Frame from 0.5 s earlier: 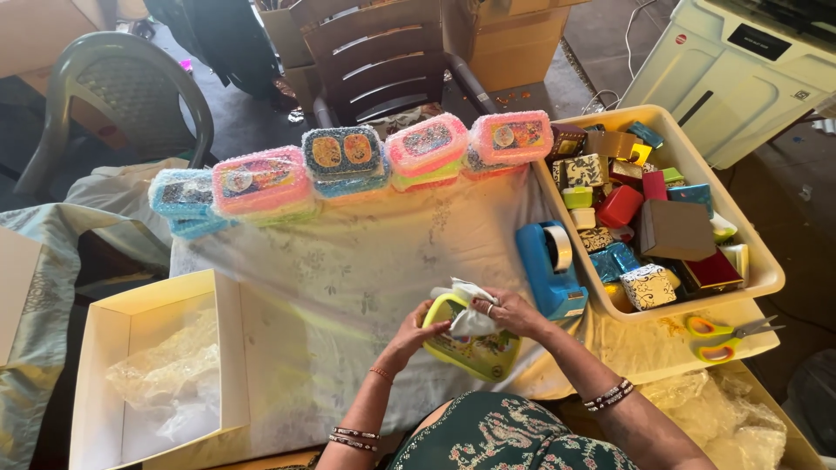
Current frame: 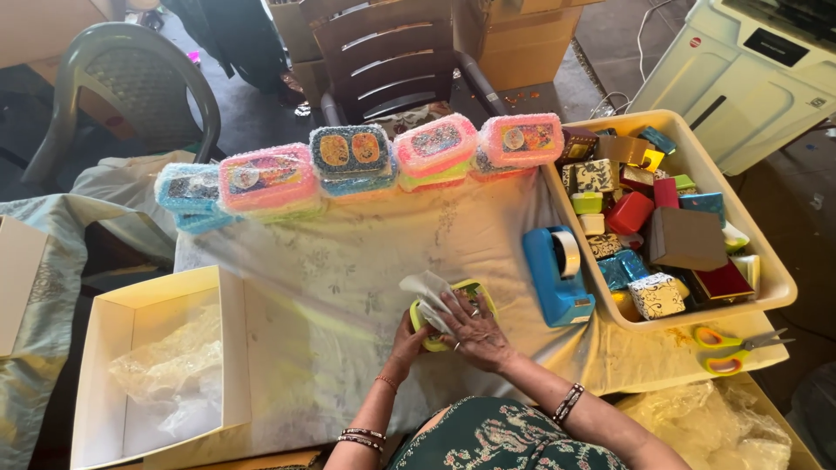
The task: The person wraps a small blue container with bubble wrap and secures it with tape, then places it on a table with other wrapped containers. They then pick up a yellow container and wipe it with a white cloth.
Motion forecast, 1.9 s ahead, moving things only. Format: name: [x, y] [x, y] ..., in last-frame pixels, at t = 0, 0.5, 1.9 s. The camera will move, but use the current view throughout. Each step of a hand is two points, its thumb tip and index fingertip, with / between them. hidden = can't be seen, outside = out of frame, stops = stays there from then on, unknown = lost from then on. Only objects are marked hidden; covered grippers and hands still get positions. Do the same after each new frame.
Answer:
white cloth: [430, 296] [446, 282] [478, 282]
right hand: [443, 339]/[435, 304] [450, 319]/[450, 286] [484, 296]/[484, 275]

